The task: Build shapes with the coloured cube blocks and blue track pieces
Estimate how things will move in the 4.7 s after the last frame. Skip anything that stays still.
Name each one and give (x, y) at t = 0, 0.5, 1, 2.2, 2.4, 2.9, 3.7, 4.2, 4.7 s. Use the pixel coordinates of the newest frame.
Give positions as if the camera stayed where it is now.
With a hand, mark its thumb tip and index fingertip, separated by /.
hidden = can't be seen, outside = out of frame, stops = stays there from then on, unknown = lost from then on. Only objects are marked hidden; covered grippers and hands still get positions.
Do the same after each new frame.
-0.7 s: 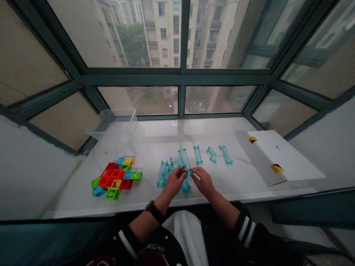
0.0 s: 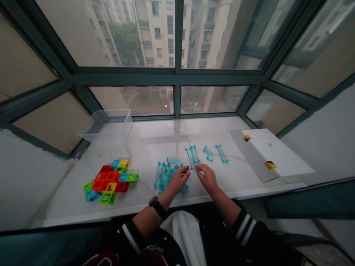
left hand: (190, 172)/(190, 167) (199, 172)/(198, 161) (199, 171)/(196, 160) (199, 171)/(195, 160) (199, 171)/(194, 160) (198, 171)/(195, 160) (182, 166)/(182, 158) (157, 189)/(156, 188) (168, 191)/(168, 181)
right hand: (197, 169)/(193, 166) (202, 162)/(199, 159) (201, 161)/(197, 157) (200, 162)/(196, 158) (200, 162)/(196, 157) (201, 163)/(199, 157) (203, 173)/(203, 166) (194, 180)/(192, 175) (187, 188)/(184, 178)

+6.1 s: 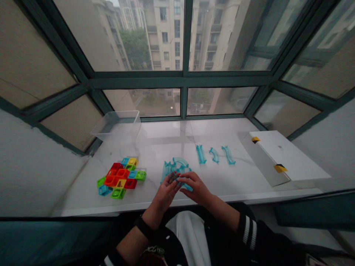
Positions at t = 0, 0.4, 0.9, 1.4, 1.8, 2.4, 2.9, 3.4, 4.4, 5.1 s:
curved translucent blue track piece: (184, 183) (185, 180) (184, 180) (186, 180) (200, 160) (216, 153) stops
left hand: (175, 181)/(175, 173) (177, 180)/(177, 174) (179, 180)/(179, 174) (181, 179)/(181, 176) (174, 179)/(174, 175) (156, 183)/(157, 183) stops
right hand: (181, 189)/(178, 180) (184, 184)/(181, 174) (187, 181)/(182, 177) (187, 184)/(184, 181) (207, 173)/(206, 173) (223, 160)/(222, 160) (219, 160)/(218, 159) (218, 161)/(217, 160) (218, 166)/(221, 159) (189, 193)/(190, 183)

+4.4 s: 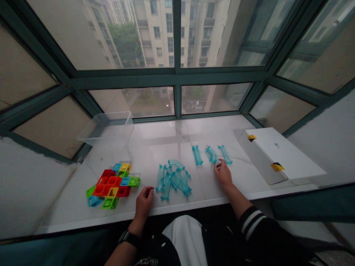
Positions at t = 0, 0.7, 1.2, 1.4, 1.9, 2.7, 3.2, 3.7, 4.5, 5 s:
straight translucent blue track piece: (184, 188) (184, 188) (183, 187) (182, 185) (183, 176) (178, 183) (187, 170) (199, 153) stops
left hand: (153, 190)/(154, 189) (154, 191)/(155, 190) (154, 191)/(155, 191) (154, 191)/(155, 191) (151, 188)/(151, 192) (166, 172)/(168, 168) (177, 160)/(179, 157) (200, 171)/(197, 161) stops
right hand: (215, 166)/(218, 159) (186, 197)/(186, 186) (187, 195)/(185, 185) (188, 193)/(186, 186) (189, 186)/(186, 184) (186, 194)/(182, 183) (195, 181)/(193, 179) (204, 163)/(201, 159) stops

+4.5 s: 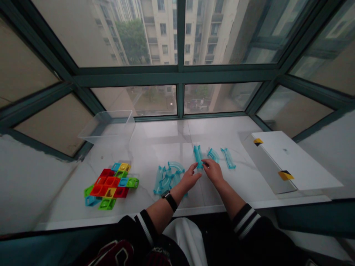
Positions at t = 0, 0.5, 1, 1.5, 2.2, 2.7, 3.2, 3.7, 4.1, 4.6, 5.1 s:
curved translucent blue track piece: hidden hidden hidden hidden (184, 187) (195, 188) (195, 188) (193, 189) (193, 185) (194, 184) (206, 170)
left hand: (202, 174)/(198, 163) (202, 174)/(198, 163) (202, 175)/(199, 164) (201, 177)/(198, 165) (153, 185)/(154, 180) (156, 190)/(158, 184) (163, 190)/(164, 183) (179, 198)/(180, 187) (191, 200)/(189, 186) (194, 203)/(193, 189) (206, 197)/(207, 179)
right hand: (204, 164)/(200, 161) (204, 165)/(201, 162) (204, 165)/(200, 162) (204, 166)/(202, 160) (189, 195)/(185, 189) (197, 194)/(199, 193) (205, 194)/(194, 185) (201, 187)/(193, 181) (195, 197)/(192, 193) (200, 197)/(195, 193) (213, 184)/(209, 183)

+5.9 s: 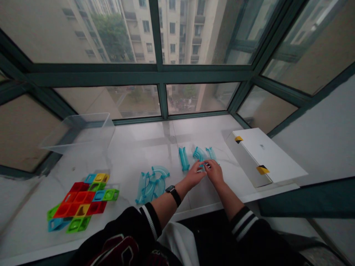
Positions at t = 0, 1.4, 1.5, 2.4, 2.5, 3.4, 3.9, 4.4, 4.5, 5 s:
left hand: (207, 173)/(205, 163) (206, 174)/(202, 164) (206, 174)/(203, 164) (132, 201)/(134, 198) (131, 202)/(134, 198) (134, 204)/(137, 198) (135, 204)/(138, 198) (135, 199)/(133, 194) (138, 196)/(137, 192) (130, 196)/(133, 198)
right hand: (206, 164)/(203, 163) (204, 165)/(200, 162) (204, 166)/(201, 161) (202, 168)/(204, 165) (202, 167)/(204, 166) (202, 166)/(203, 167) (204, 167)/(204, 167) (201, 183)/(200, 182) (194, 188)/(192, 188) (185, 192)/(183, 192)

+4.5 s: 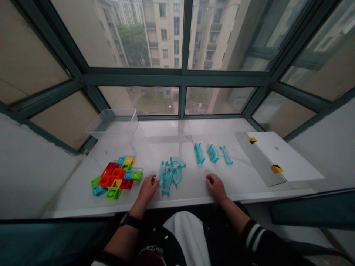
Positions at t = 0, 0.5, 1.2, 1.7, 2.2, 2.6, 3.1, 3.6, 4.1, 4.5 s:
wavy translucent blue track piece: (161, 174) (158, 172) (157, 172) (164, 169) (179, 167) (178, 169) (232, 149) (226, 152) stops
left hand: (158, 179)/(157, 176) (152, 179)/(153, 181) (153, 179)/(151, 181) (160, 176)/(159, 176) (177, 181)/(173, 179) (185, 190)/(186, 184) (148, 184)/(147, 179) (148, 184)/(149, 182) stops
right hand: (207, 179)/(206, 179) (199, 182)/(197, 182) (199, 182)/(197, 182) (198, 180)/(196, 180) (179, 187)/(178, 175) (184, 183)/(183, 174) (232, 157)/(235, 156) (227, 157)/(231, 155) (225, 157)/(229, 155) (226, 160)/(230, 156)

